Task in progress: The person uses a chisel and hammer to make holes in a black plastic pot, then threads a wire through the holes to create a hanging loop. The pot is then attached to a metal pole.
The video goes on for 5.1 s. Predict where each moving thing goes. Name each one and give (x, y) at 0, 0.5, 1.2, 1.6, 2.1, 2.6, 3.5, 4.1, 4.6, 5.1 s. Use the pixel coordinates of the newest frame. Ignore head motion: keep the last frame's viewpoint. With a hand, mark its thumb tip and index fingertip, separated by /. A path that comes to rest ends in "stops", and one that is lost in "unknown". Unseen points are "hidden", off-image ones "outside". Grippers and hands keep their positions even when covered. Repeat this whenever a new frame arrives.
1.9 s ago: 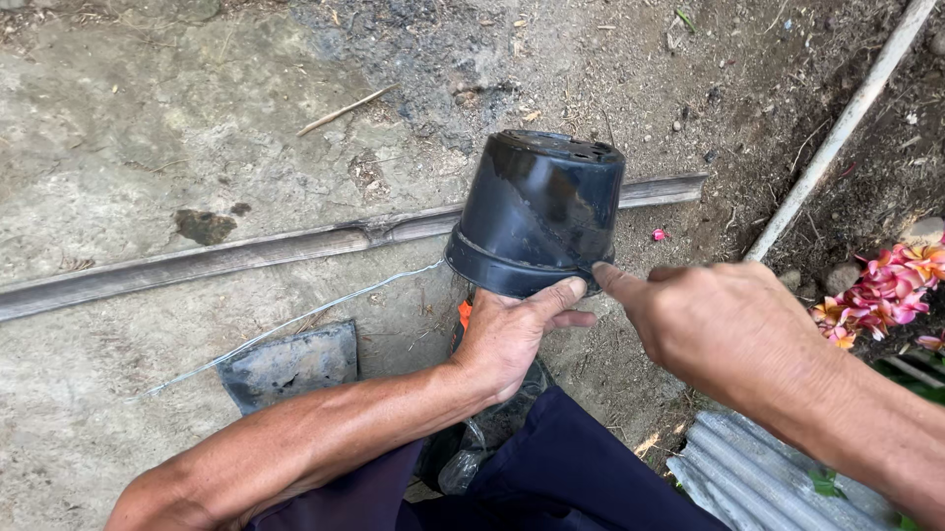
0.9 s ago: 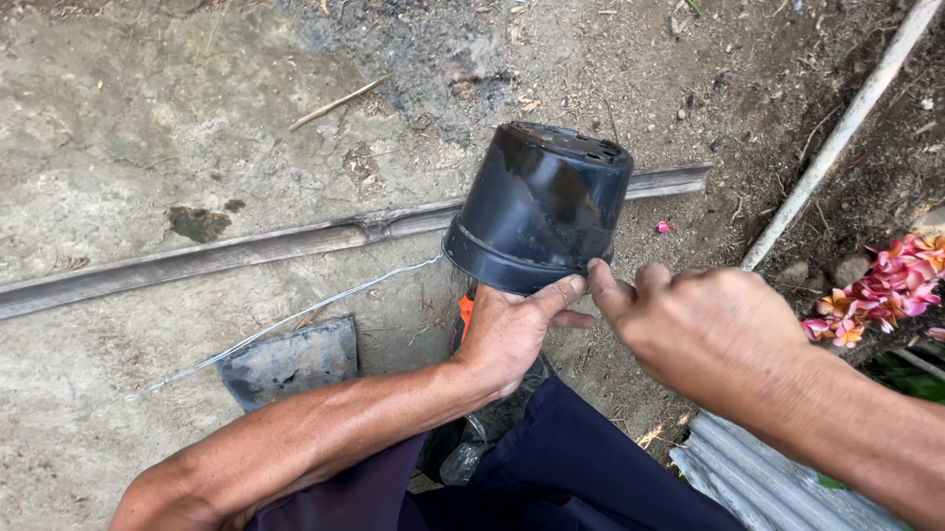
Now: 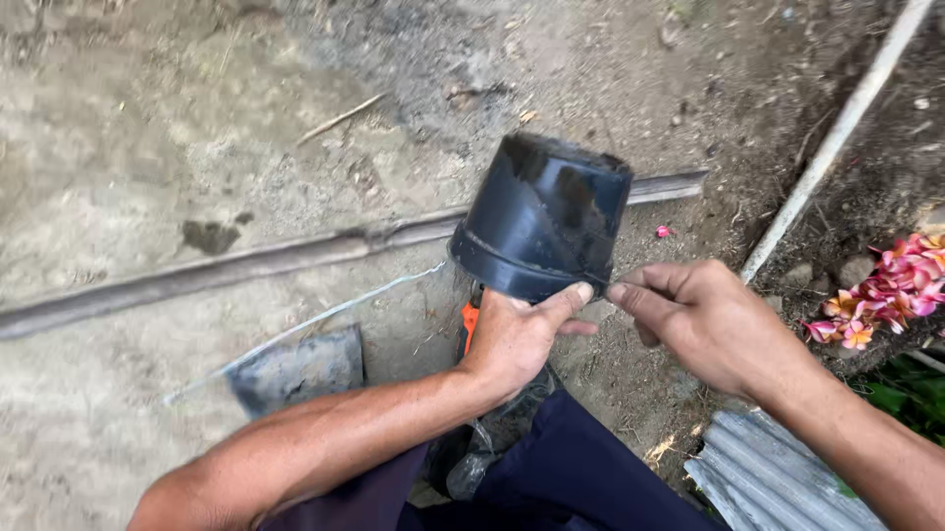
black plastic pot: (543, 217) (548, 218) (547, 215) (550, 220) (557, 220) stops
wooden-handled awl: (608, 285) (604, 282) (642, 236) (588, 325) (589, 323) (594, 310) (645, 331) (681, 346) (649, 361) (656, 366)
right hand: (615, 297)/(618, 317) (631, 309)/(628, 309) (628, 265)/(636, 251) (585, 323)/(593, 296) (585, 315)/(596, 297) (588, 302)/(597, 285) (610, 321)/(612, 317) (657, 342)/(676, 331) (630, 342)/(646, 348) (626, 367)/(644, 367)

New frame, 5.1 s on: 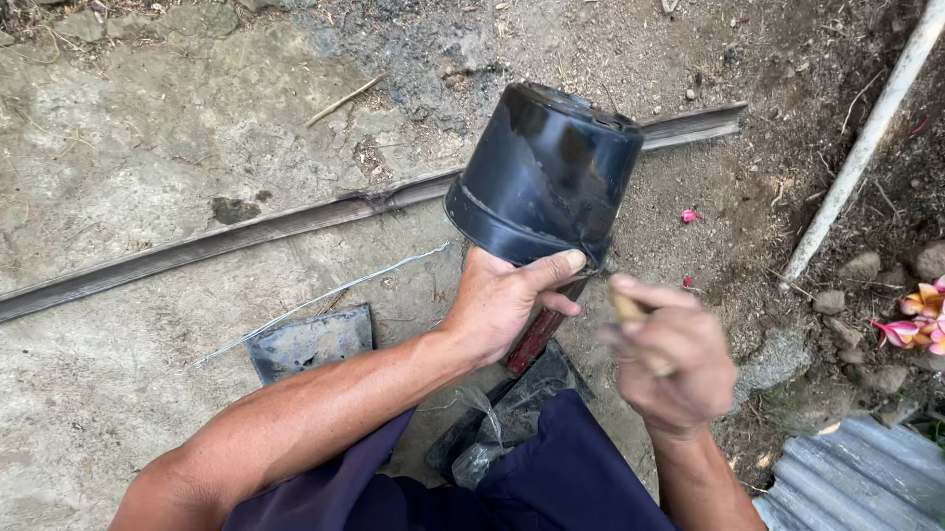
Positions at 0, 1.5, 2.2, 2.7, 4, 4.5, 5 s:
wooden-handled awl: (635, 320) (646, 311) (618, 272) hidden (599, 267) (591, 259) (599, 265)
left hand: (577, 259)/(574, 239) (575, 259)/(567, 234) (585, 262)/(576, 256) (586, 265)/(580, 258) (576, 264)/(572, 254) (578, 265)/(578, 258) (576, 261)/(580, 249)
right hand: (601, 321)/(623, 322) (633, 294)/(662, 306) (635, 281)/(598, 285) (642, 293)/(609, 245) (631, 323)/(614, 267) (616, 314)/(599, 259) (625, 324)/(594, 263)

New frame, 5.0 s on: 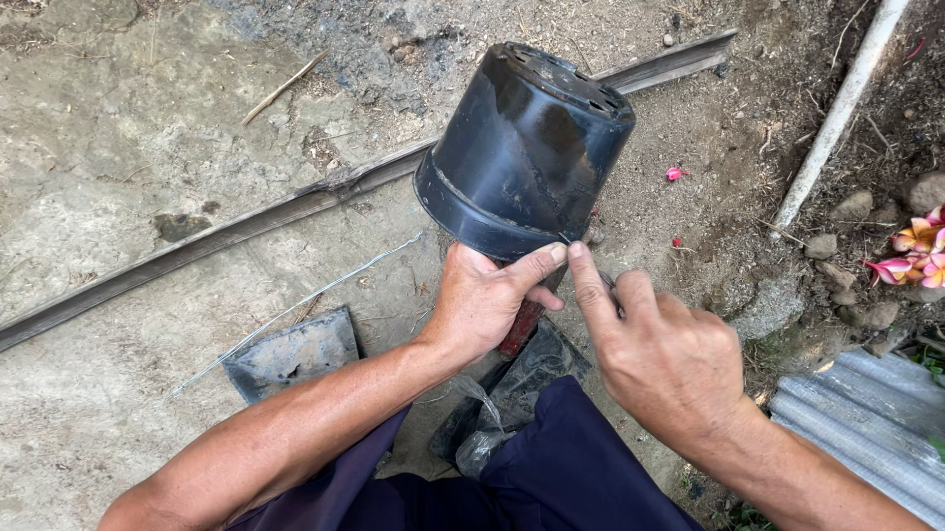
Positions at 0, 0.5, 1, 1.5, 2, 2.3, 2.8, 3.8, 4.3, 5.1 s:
black plastic pot: (524, 150) (528, 150) (525, 149) (529, 154) (530, 157) stops
wooden-handled awl: (583, 247) (592, 251) (590, 252) (588, 254) (586, 255) hidden hidden (601, 279) (603, 278) hidden
left hand: (558, 248)/(561, 232) (561, 250)/(565, 234) (560, 246)/(564, 236) (561, 252)/(566, 243) (561, 262)/(568, 254) (561, 259)/(566, 253) (565, 257)/(570, 249) (563, 269)/(563, 263) (564, 272)/(566, 264) (555, 264)/(555, 266)
right hand: (616, 308)/(577, 248) (609, 273)/(582, 245) (627, 281)/(576, 227) (619, 291)/(577, 231) (607, 274)/(590, 257) (599, 280)/(584, 257) (601, 273)/(568, 245) (621, 298)/(578, 253) (623, 297)/(591, 261) (623, 340)/(599, 283)

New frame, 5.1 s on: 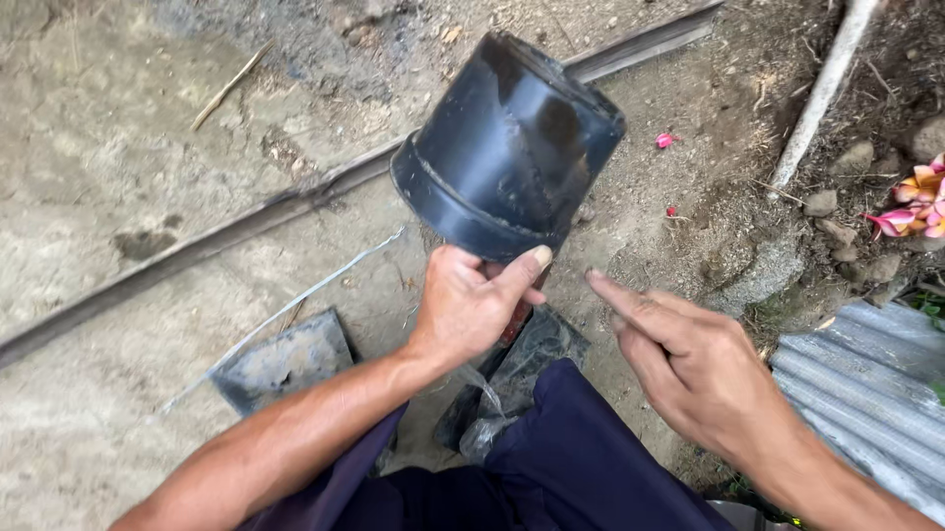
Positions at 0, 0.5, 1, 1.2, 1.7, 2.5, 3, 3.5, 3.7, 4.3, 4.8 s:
black plastic pot: (506, 148) (511, 150) (516, 152) (514, 152) (519, 158) (514, 149) (515, 156) (520, 164) (520, 165) (518, 164) (528, 177)
wooden-handled awl: hidden hidden hidden hidden hidden hidden hidden hidden (593, 259) (670, 385) (614, 341)
left hand: (542, 255)/(542, 255) (547, 257)/(545, 268) (553, 259)/(556, 265) (547, 261)/(553, 256) (552, 269)/(557, 261) (552, 259)/(556, 269) (555, 256)/(555, 266) (556, 262)/(547, 276) (559, 268)/(544, 286) (552, 259)/(540, 283) (561, 306)/(551, 271)
right hand: (618, 331)/(589, 275) (603, 297)/(575, 243) (620, 305)/(569, 243) (595, 277)/(562, 242) (626, 292)/(577, 228) (590, 262)/(595, 238) (603, 288)/(598, 246) (615, 309)/(597, 242) (616, 293)/(589, 265) (668, 338)/(629, 370) (581, 300)/(597, 278)

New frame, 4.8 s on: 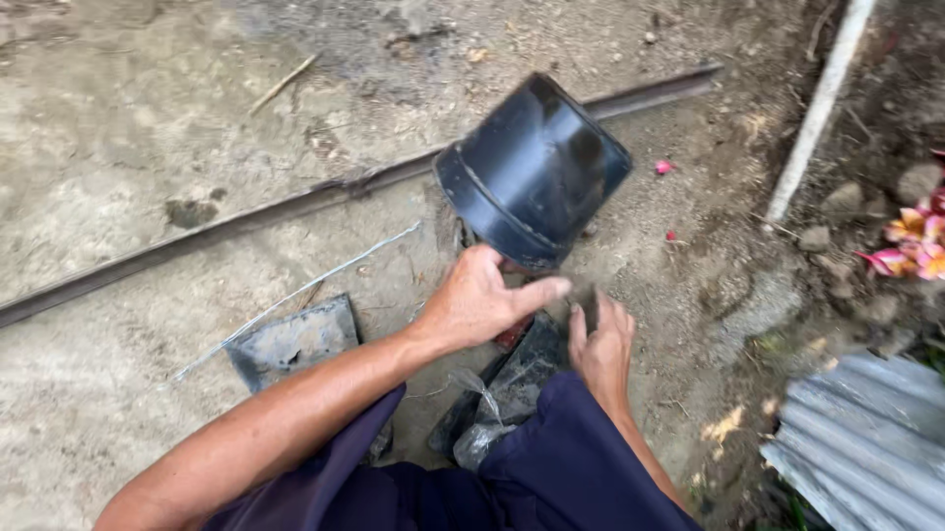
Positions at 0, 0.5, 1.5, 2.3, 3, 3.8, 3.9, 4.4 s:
wooden-handled awl: (607, 344) (587, 336) stops
thin metal wire: (297, 292) (298, 289) (498, 309) (498, 303) (495, 295) stops
left hand: (556, 290)/(550, 261) (392, 240)/(384, 234) (500, 333)/(493, 332) (504, 328)/(506, 324) (501, 321)/(499, 303) (483, 307)/(483, 312) (484, 306)/(481, 311) (489, 301)/(490, 302)
right hand: (581, 310)/(597, 290) (480, 316)/(479, 302) (532, 313)/(521, 305) (519, 317)/(516, 312) (510, 319)/(511, 321) (511, 319)/(503, 315) (508, 319)/(502, 314) (510, 316)/(507, 304)

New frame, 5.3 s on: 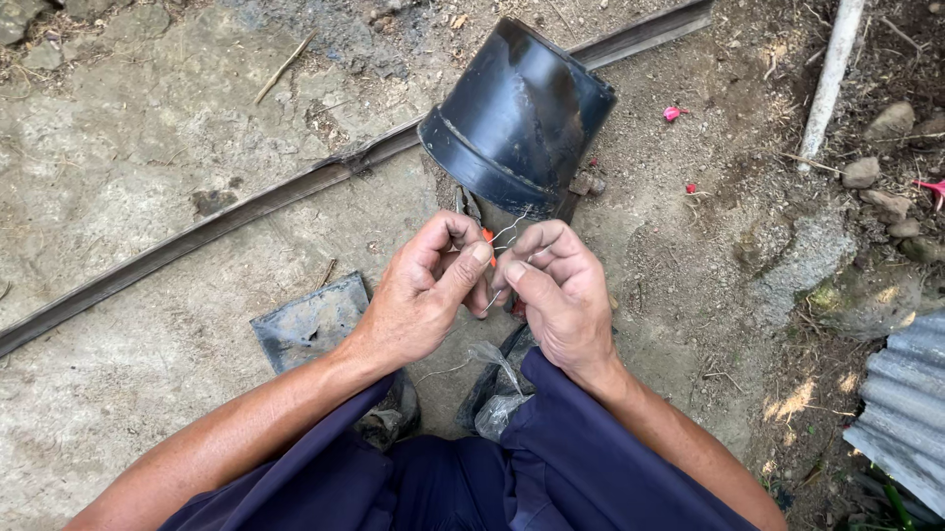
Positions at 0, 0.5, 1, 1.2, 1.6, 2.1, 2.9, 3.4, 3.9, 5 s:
thin metal wire: (498, 255) (506, 261) (528, 265) (524, 257) (513, 270) (530, 269) (789, 139) (719, 321) (624, 168) (694, 231)
left hand: (485, 248)/(485, 252) (499, 260)/(490, 253) (518, 264)/(515, 268) (512, 249)/(513, 256) (494, 233)/(498, 242) (504, 306)/(496, 299) (471, 222)/(453, 241) (492, 280)/(495, 289) (512, 224)/(515, 211) (539, 212)/(544, 242)
right hand: (517, 264)/(519, 248) (530, 253)/(522, 253) (567, 244)/(557, 239) (564, 233)/(551, 228) (534, 244)/(535, 232) (569, 254)/(568, 227) (737, 184)/(745, 151) (599, 229)/(583, 198) (586, 223)/(580, 192) (557, 196)/(574, 198)

